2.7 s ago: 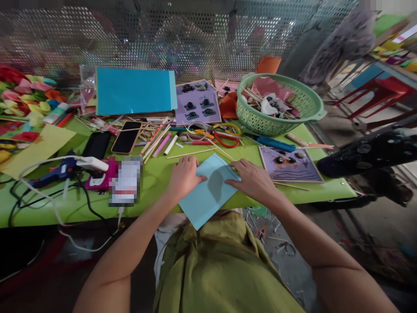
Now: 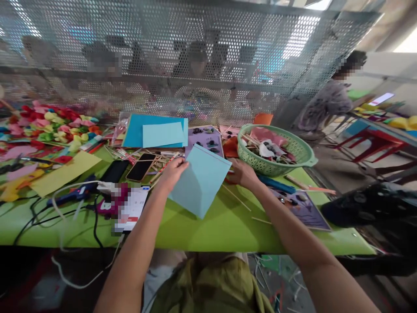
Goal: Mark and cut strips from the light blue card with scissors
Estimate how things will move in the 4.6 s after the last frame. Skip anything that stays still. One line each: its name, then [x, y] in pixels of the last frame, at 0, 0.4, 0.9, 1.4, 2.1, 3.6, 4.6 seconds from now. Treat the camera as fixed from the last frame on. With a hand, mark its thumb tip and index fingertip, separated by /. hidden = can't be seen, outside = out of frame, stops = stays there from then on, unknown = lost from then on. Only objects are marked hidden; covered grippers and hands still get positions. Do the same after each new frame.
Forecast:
light blue card with marked lines: [199, 179] [189, 176] [189, 176] [191, 177] [191, 180] [191, 181] [196, 184]
scissors with red and yellow handles: [234, 169] [240, 167] [243, 165] [240, 174] [239, 176] [240, 178] [234, 177]
left hand: [191, 164]/[188, 167] [176, 162]/[175, 164] [175, 160]/[175, 163] [177, 161]/[176, 165] [179, 162]/[178, 166] [179, 162]/[178, 166] [185, 166]/[182, 172]
right hand: [230, 175]/[225, 165] [246, 172]/[241, 161] [241, 171]/[233, 165] [236, 181]/[231, 179] [235, 183]/[229, 180] [235, 187]/[226, 179] [229, 186]/[227, 181]

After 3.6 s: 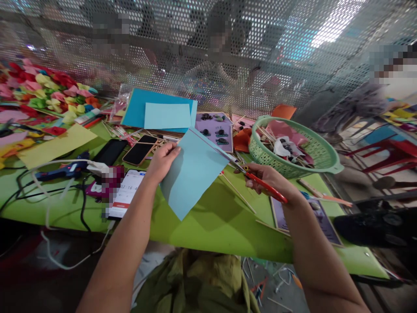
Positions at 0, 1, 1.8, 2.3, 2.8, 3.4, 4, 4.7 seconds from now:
light blue card with marked lines: [193, 172] [198, 176] [198, 177] [200, 180] [200, 180] [199, 182] stops
scissors with red and yellow handles: [252, 177] [246, 175] [244, 175] [243, 176] stops
left hand: [181, 149]/[180, 154] [188, 154]/[183, 161] [188, 155]/[184, 161] [191, 156]/[185, 164] stops
right hand: [244, 187]/[233, 175] [237, 185]/[234, 178] [234, 184]/[233, 178] [233, 188]/[231, 176] [230, 185]/[232, 177] [230, 188]/[229, 176] [232, 184]/[228, 176] [228, 182]/[234, 180]

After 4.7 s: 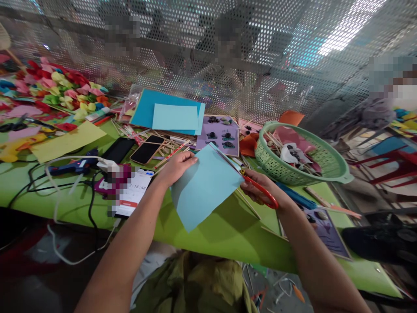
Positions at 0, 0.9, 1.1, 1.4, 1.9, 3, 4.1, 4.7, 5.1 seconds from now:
light blue card with marked lines: [206, 185] [207, 186] [207, 186] [207, 186] [203, 191] [204, 200] [204, 186] [208, 207] [222, 204]
narrow light blue card strip: hidden [229, 158] [229, 159] [230, 161] [229, 163] [232, 165] [194, 138] stops
left hand: [199, 160]/[192, 166] [200, 161]/[196, 167] [200, 161]/[194, 167] [199, 161]/[192, 168] [200, 161]/[196, 168] [205, 168]/[199, 174] [199, 157]/[193, 163] [215, 178]/[212, 182] [199, 157]/[199, 166]
right hand: [235, 186]/[241, 184] [233, 191]/[237, 181] [233, 190]/[240, 181] [234, 189]/[240, 183] [235, 194]/[233, 183] unknown

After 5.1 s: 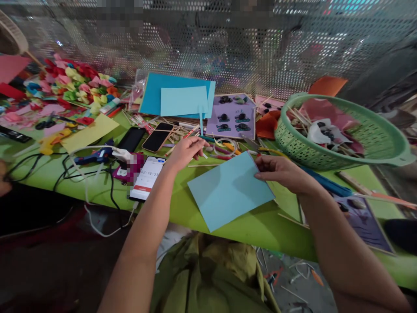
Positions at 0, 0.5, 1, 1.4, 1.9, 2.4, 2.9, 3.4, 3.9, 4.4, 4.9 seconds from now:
light blue card with marked lines: [231, 190] [231, 192] [215, 209] stops
thin wooden stick: [207, 165] [207, 165] [207, 165] [207, 165] [212, 185] [210, 186] [211, 185] [211, 184] [213, 184] [218, 181] [220, 180]
left hand: [207, 141]/[208, 151] [214, 163]/[212, 165] [202, 165]/[203, 166] [195, 164]/[194, 168] [199, 183]/[199, 185] [192, 212]/[196, 198] [198, 209]/[198, 198] [197, 205]/[197, 194] [199, 203]/[198, 185] [198, 200]/[198, 181] [199, 199]/[200, 180]
right hand: [251, 177]/[254, 172] [249, 182]/[243, 166] [251, 173]/[251, 174] [257, 169]/[255, 171] [228, 187]/[225, 190] [226, 188]/[225, 190] [227, 187]/[225, 189] [228, 186]/[226, 188] [227, 185]/[226, 188] [247, 179]/[244, 182] [247, 185]/[244, 187]

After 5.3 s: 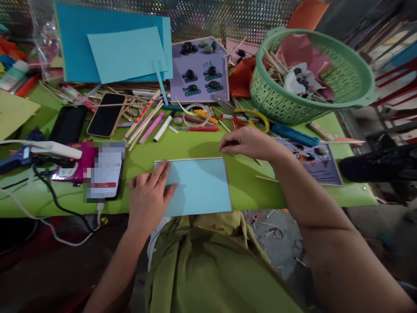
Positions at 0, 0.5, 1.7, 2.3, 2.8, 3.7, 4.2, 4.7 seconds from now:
light blue card with marked lines: [194, 186] [194, 186] [198, 155] [165, 133] stops
scissors with red and yellow handles: [242, 117] [242, 117] [256, 109] [254, 119] [245, 127] stops
thin wooden stick: [192, 159] [194, 157] [205, 147] stops
left hand: [173, 184]/[171, 163] [173, 183]/[169, 166] [192, 130]/[187, 133] [152, 102]/[151, 114] [151, 103]/[152, 112] [151, 104]/[151, 115] stops
right hand: [223, 152]/[220, 155] [224, 152]/[220, 155] [253, 116]/[254, 98] [247, 130]/[235, 116] [242, 136]/[221, 130] stops

